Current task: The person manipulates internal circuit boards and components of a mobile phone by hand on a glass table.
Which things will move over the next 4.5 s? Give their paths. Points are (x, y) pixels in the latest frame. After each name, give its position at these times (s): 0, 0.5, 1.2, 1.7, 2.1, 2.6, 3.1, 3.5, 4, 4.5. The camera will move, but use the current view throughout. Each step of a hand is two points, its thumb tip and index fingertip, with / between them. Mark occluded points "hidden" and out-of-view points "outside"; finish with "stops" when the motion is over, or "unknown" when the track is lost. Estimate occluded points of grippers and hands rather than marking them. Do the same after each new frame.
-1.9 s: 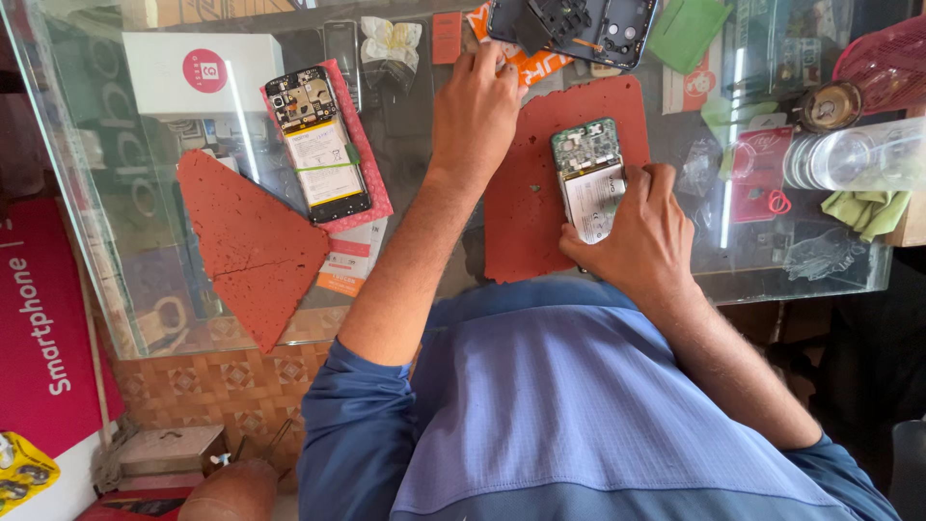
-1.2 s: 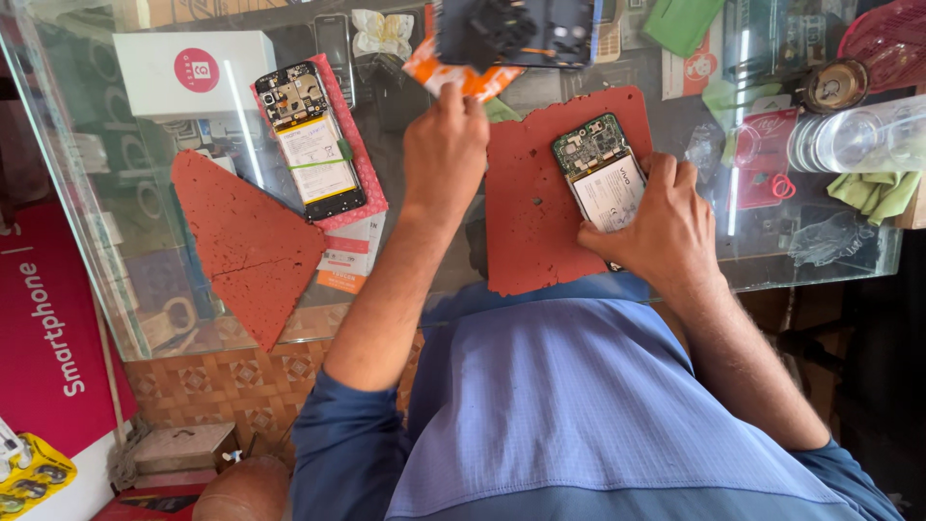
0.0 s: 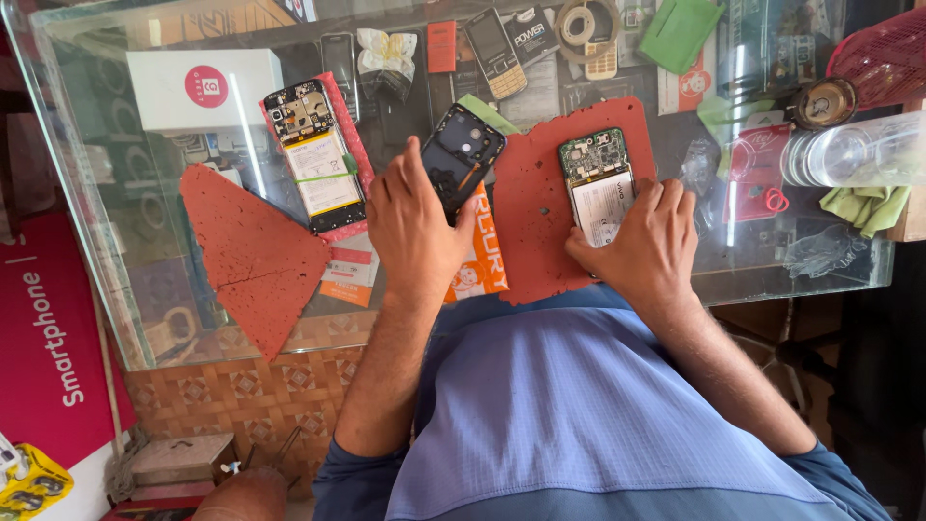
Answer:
opened smartphone with white battery: (602, 200) (600, 216) (595, 204) (563, 217) (570, 218) stops
green circuit board: (593, 155) (591, 173) (588, 162) (558, 167) (569, 171) (566, 171) stops
black phone back cover: (450, 169) (433, 171) (428, 179) (423, 189) stops
black plastic inner phone covers: (434, 195) (429, 188) (424, 203) (420, 213) stops
left hand: (471, 198)/(407, 133) (460, 192)/(388, 150) (477, 203)/(421, 153) (562, 209)/(559, 189) (571, 215)/(567, 186) stops
right hand: (579, 234)/(644, 185) (576, 251)/(643, 203) (573, 241)/(636, 192) (584, 227)/(607, 186) (605, 196)/(624, 140) (604, 191)/(617, 137) (598, 189)/(596, 134) (599, 202)/(593, 143) (586, 195)/(593, 148) (582, 194)/(586, 140)

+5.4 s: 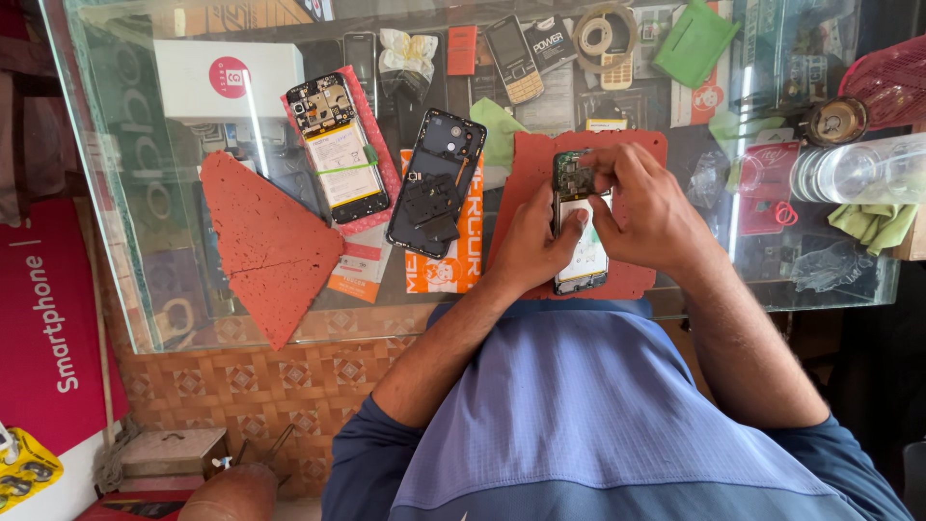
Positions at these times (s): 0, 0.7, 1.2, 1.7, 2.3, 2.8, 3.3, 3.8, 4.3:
opened smartphone with white battery: (580, 221) (587, 219) (589, 217) (587, 215) (589, 217) (588, 217) (607, 179) (601, 169) (581, 205)
green circuit board: (576, 174) (590, 172) (592, 170) (592, 170) (594, 171) (591, 167) (635, 188) (641, 190) (642, 185)
left hand: (584, 213)/(579, 186) (588, 213)/(563, 165) (590, 210)/(568, 164) (583, 207)/(562, 171) (587, 208)/(566, 169) (582, 208)/(566, 167) (593, 227)/(615, 190) (585, 211)/(588, 173) (573, 199)/(554, 163)
right hand: (602, 202)/(592, 161) (597, 189)/(595, 153) (592, 194)/(605, 163) (645, 174)/(630, 147) (619, 193)/(604, 153) (586, 210)/(588, 176) (687, 143)/(633, 162) (637, 202)/(631, 173) (652, 193)/(650, 182)

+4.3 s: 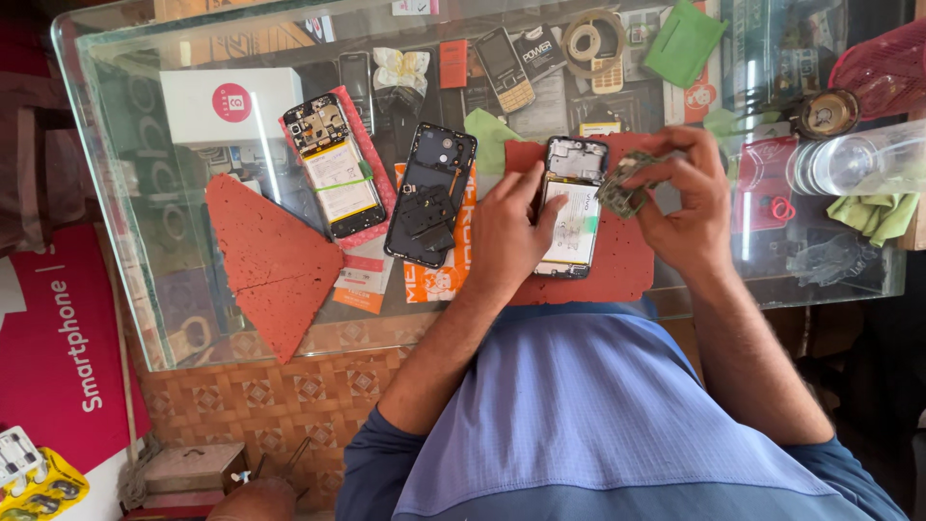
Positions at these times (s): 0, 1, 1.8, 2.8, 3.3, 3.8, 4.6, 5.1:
green circuit board: (627, 184) (618, 218) (618, 219) (625, 215) stops
black plastic inner phone covers: (428, 219) (490, 222) (507, 214) stops
left hand: (561, 201)/(541, 167) (494, 232)/(485, 187) (422, 203)/(418, 194) (572, 200)/(578, 187) (582, 190)/(586, 180) (596, 185)/(597, 174) (609, 156)/(608, 162) (621, 157)/(621, 164)
right hand: (638, 192)/(634, 181) (633, 214)/(617, 198) (624, 206)/(614, 189) (587, 210)/(589, 185) (595, 190)/(591, 182) (611, 179)/(602, 173) (653, 160)/(642, 146) (637, 170)/(634, 159)

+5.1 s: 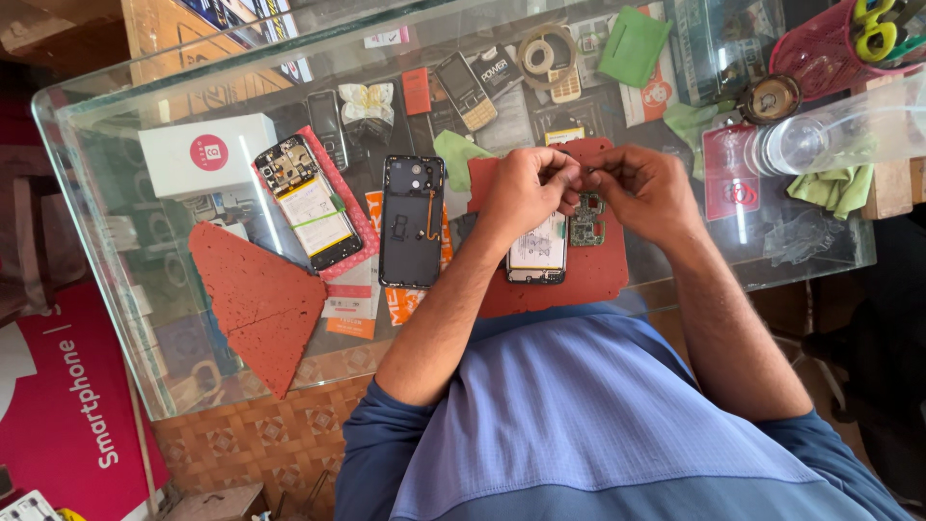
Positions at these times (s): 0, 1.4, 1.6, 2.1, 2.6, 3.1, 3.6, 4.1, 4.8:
green circuit board: (586, 220) (591, 229) (585, 229) (583, 230) (601, 210) (614, 211) (625, 209) (636, 195) (637, 190)
left hand: (577, 166)/(579, 172) (596, 271)/(574, 212) (587, 268)/(568, 209) (572, 238)/(571, 210) (582, 192)/(584, 190) (593, 205)/(602, 188) (605, 211)/(618, 192) (610, 189)/(623, 179) (605, 182)/(614, 170)
right hand: (594, 177)/(590, 166) (610, 217)/(608, 201) (587, 257)/(601, 198) (579, 254)/(587, 212) (620, 228)/(627, 204) (626, 224)/(635, 200) (620, 220)/(634, 198) (632, 210)/(641, 187) (623, 201)/(644, 186)

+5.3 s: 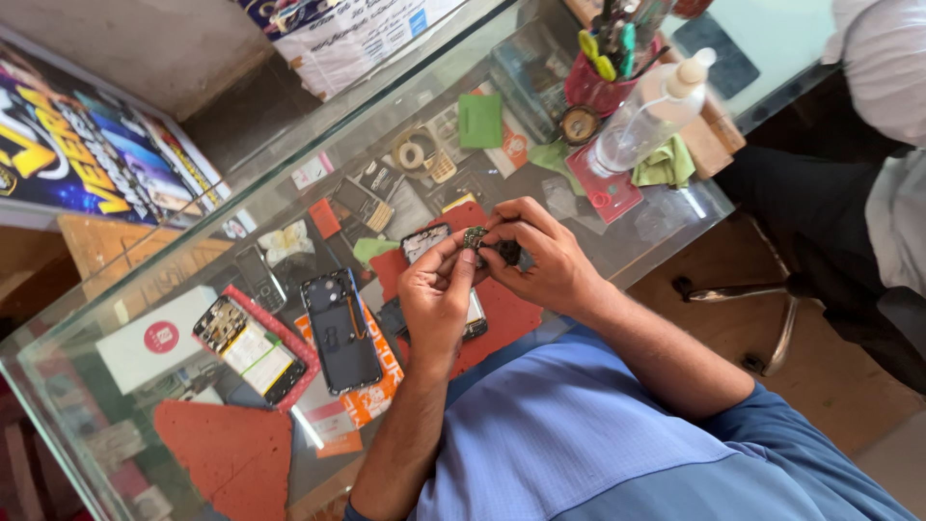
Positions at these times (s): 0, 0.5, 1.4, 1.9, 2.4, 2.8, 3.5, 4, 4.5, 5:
green circuit board: (489, 245) (445, 293) (430, 310) (435, 297) (437, 284) (435, 275) stops
left hand: (470, 249)/(473, 228) (433, 307)/(430, 281) (422, 315)/(422, 304) (421, 307)/(424, 288) (426, 292)/(433, 278) (412, 282)/(416, 270) (408, 283)/(411, 270) (415, 281)/(410, 265) stops
right hand: (486, 255)/(492, 238) (444, 297)/(443, 282) (430, 322)/(421, 311) (438, 302)/(424, 282) (433, 293)/(428, 283) (482, 235)/(479, 222) (485, 216)/(468, 205) (488, 220)/(484, 210) (484, 217)/(483, 210) (485, 218)/(472, 206)

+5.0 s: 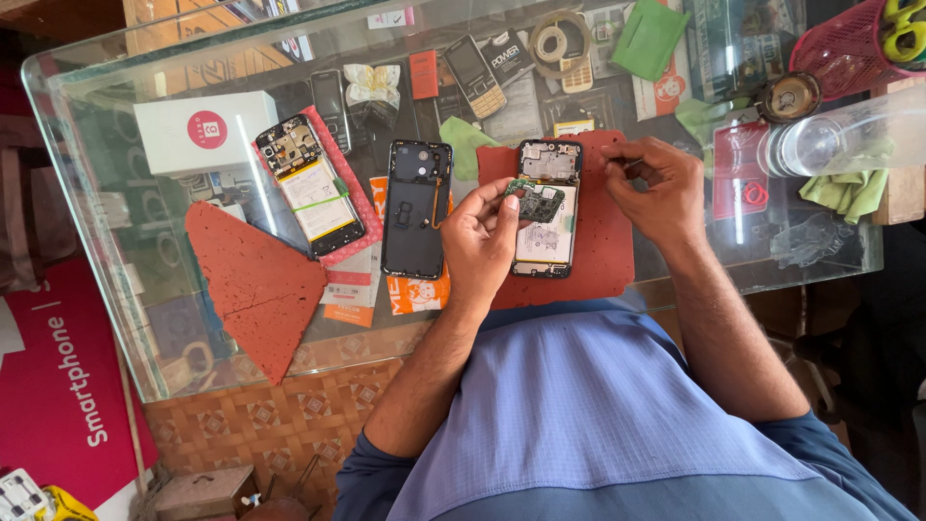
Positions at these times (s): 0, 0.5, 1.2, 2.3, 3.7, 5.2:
green circuit board: (537, 201) (536, 204) (537, 205) (561, 225) (573, 224) (571, 224)
left hand: (513, 200)/(514, 181) (514, 200)/(515, 181) (514, 202)/(514, 184) (541, 238)/(534, 188) (540, 226)/(540, 200) (551, 235)/(553, 224)
right hand: (612, 166)/(606, 147) (608, 171)/(609, 162) (615, 174)/(615, 165) (620, 224)/(623, 205) (621, 232)/(619, 217) (562, 234)/(568, 224)

